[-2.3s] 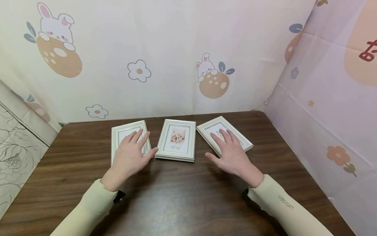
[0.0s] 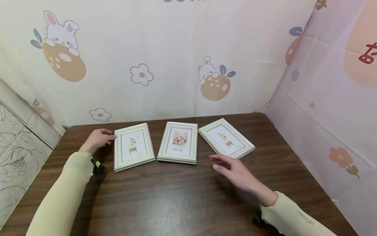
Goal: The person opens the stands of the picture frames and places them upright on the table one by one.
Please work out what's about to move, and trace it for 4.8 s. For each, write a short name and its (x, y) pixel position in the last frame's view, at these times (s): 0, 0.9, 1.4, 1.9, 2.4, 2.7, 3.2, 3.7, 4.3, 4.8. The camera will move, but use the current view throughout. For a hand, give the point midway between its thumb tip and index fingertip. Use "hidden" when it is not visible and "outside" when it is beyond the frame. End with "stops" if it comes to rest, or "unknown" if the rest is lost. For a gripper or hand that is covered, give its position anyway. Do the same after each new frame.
left hand: (119, 136) (121, 137) (119, 132) (118, 127) (115, 126) (114, 125) (112, 125) stops
right hand: (217, 162) (220, 160) (226, 151) (230, 145) (233, 145) (234, 147) (234, 152) (230, 161) (226, 168) (225, 167)

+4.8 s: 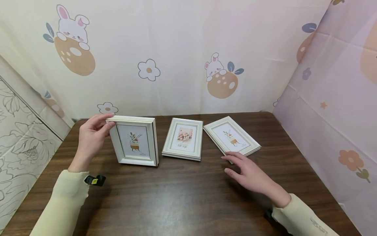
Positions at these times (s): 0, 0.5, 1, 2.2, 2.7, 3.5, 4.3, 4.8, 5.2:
white picture frame with potted plant print: (134, 140) (141, 144) (146, 145) (157, 161) (158, 163) (157, 160) (152, 161) stops
left hand: (117, 119) (122, 118) (128, 116) (141, 118) (145, 119) (147, 117) (146, 117) (148, 119) (148, 120)
right hand: (229, 165) (225, 160) (215, 152) (179, 161) (173, 164) (174, 161) (178, 161) stops

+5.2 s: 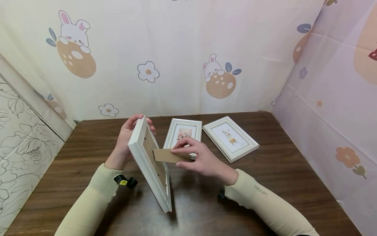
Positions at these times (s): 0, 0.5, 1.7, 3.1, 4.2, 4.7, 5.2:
white picture frame with potted plant print: (151, 162) (152, 162) (146, 153) (128, 130) (124, 126) stops
left hand: (147, 120) (146, 120) (126, 121) (106, 110) (105, 106) (106, 105) (113, 107)
right hand: (179, 160) (179, 158) (200, 154) (232, 147) (227, 151) (228, 151) (230, 145)

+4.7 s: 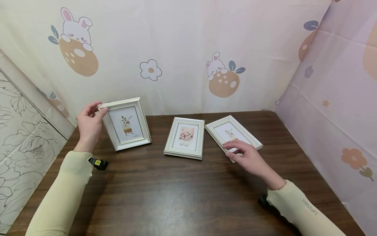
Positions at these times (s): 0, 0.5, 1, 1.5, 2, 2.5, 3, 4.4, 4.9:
left hand: (108, 104) (116, 106) (134, 113) (155, 119) (168, 119) (174, 118) (177, 118) (182, 122) (180, 121)
right hand: (231, 151) (233, 144) (237, 140) (239, 138) (238, 141) (238, 145) (235, 156) (229, 165) (229, 165)

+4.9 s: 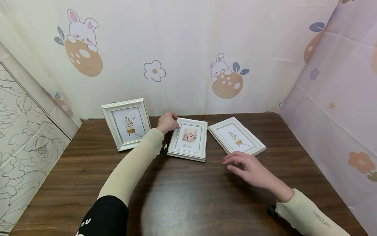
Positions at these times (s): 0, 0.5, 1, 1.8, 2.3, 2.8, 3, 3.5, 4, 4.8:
left hand: (183, 122) (184, 119) (184, 117) (185, 114) (182, 114) (181, 116) (180, 116) (179, 118) (177, 117) (173, 114)
right hand: (232, 167) (233, 165) (236, 163) (242, 157) (246, 153) (249, 150) (249, 151) (246, 156) (246, 158) (242, 156)

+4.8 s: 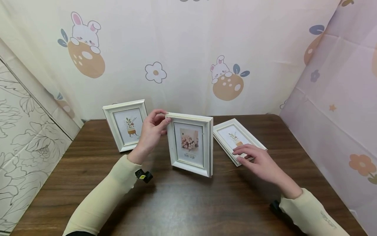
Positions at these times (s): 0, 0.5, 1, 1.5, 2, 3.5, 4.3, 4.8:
white picture frame with pink flower print: (190, 144) (189, 147) (188, 152) (186, 156) (181, 159) stops
right hand: (242, 157) (232, 160) (222, 157) (214, 156) (205, 157) (213, 153) stops

